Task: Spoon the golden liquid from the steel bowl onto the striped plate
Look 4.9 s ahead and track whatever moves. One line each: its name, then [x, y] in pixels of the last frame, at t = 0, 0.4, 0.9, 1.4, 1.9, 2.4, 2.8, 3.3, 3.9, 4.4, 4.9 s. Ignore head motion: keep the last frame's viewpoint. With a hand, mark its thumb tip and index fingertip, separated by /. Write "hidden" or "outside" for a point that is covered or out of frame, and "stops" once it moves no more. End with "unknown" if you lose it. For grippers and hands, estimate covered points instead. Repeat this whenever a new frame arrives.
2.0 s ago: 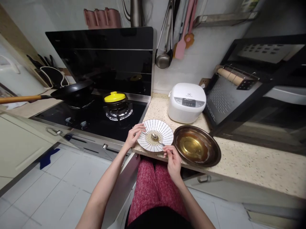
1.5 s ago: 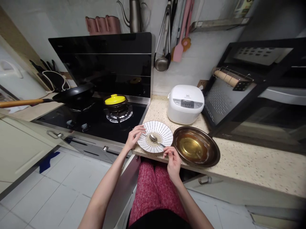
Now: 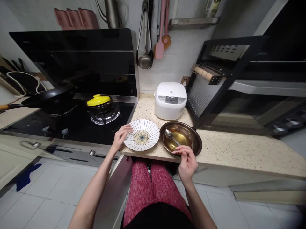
metal spoon: [174, 140] [170, 144] [171, 144] [152, 140] [151, 140] [147, 143] [144, 143] [149, 141] [172, 137] [175, 142] [172, 144]
right hand: [184, 151]/[177, 154] [175, 157]/[170, 160] [176, 157]/[170, 160] [162, 149]/[156, 154] [157, 147]/[152, 150] [157, 146]/[153, 151] [158, 146]/[154, 151] [164, 145]/[160, 151] [190, 147]/[184, 151] [186, 150]/[181, 155] [177, 156]/[172, 160]

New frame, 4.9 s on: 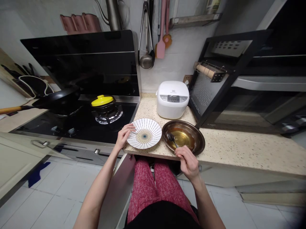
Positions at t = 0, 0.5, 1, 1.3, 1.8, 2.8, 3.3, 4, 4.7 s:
metal spoon: [174, 142] [162, 137] [154, 139] [152, 139] [148, 142] [161, 136] [177, 136] [175, 142] [156, 139]
right hand: [179, 154]/[175, 158] [174, 148]/[168, 151] [160, 146]/[156, 150] [159, 144]/[155, 149] [160, 143]/[157, 149] [179, 143]/[175, 148] [195, 145]/[189, 149] [182, 155]/[177, 159] [167, 148]/[161, 152]

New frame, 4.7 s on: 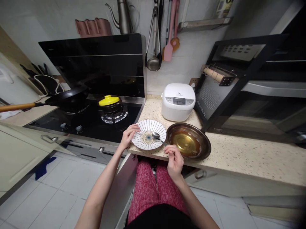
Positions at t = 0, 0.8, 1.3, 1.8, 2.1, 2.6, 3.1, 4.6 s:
metal spoon: [161, 141] [152, 143] [151, 142] [161, 139] [175, 138] [183, 140] [178, 142] [157, 141]
right hand: [172, 150]/[166, 154] [163, 147]/[159, 152] [166, 146]/[162, 151] [179, 147]/[174, 152] [194, 149]/[188, 153] [197, 149]/[190, 151] [184, 152]/[179, 156] [164, 146]/[160, 150]

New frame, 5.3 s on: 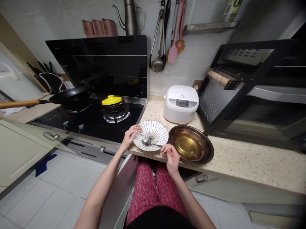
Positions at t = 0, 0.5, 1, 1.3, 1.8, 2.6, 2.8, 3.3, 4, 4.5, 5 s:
metal spoon: [153, 144] [159, 142] [169, 141] [181, 141] [184, 146] [173, 143] [162, 143] [159, 142] [153, 145] [156, 142] [170, 142]
right hand: [168, 148]/[164, 153] [175, 148]/[171, 153] [188, 149]/[183, 154] [202, 152]/[196, 155] [197, 156]/[191, 159] [188, 158]/[180, 159] [173, 149]/[167, 152] [168, 147]/[163, 150] [168, 148]/[164, 153] [173, 147]/[169, 152] [191, 150]/[186, 154]

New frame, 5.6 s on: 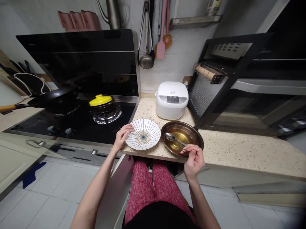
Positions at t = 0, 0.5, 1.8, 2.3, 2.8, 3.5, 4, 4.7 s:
metal spoon: [176, 141] [174, 145] [144, 139] [147, 140] [149, 141] [150, 141] [150, 143] [151, 146]
left hand: [129, 132]/[134, 133] [129, 132]/[134, 133] [130, 132]/[135, 133] [131, 136]/[136, 133] [130, 136]/[135, 134] [130, 137]/[132, 131] [129, 139]/[132, 133] [129, 142]/[132, 134]
right hand: [193, 149]/[186, 152] [180, 158]/[173, 160] [153, 142]/[151, 143] [156, 144]/[153, 144] [156, 145]/[152, 145] [158, 146]/[153, 150] [157, 150]/[155, 150] [161, 152]/[157, 155]

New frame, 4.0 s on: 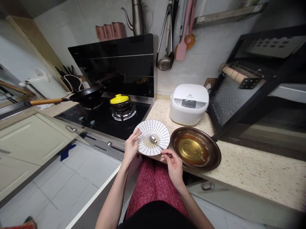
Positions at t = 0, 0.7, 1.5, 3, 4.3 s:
metal spoon: [158, 145] [159, 148] [161, 148] [183, 147] [162, 151]
right hand: [164, 153]/[162, 153] [168, 157]/[163, 159] [171, 158]/[165, 160] [189, 162]/[182, 163] [172, 161]/[166, 165]

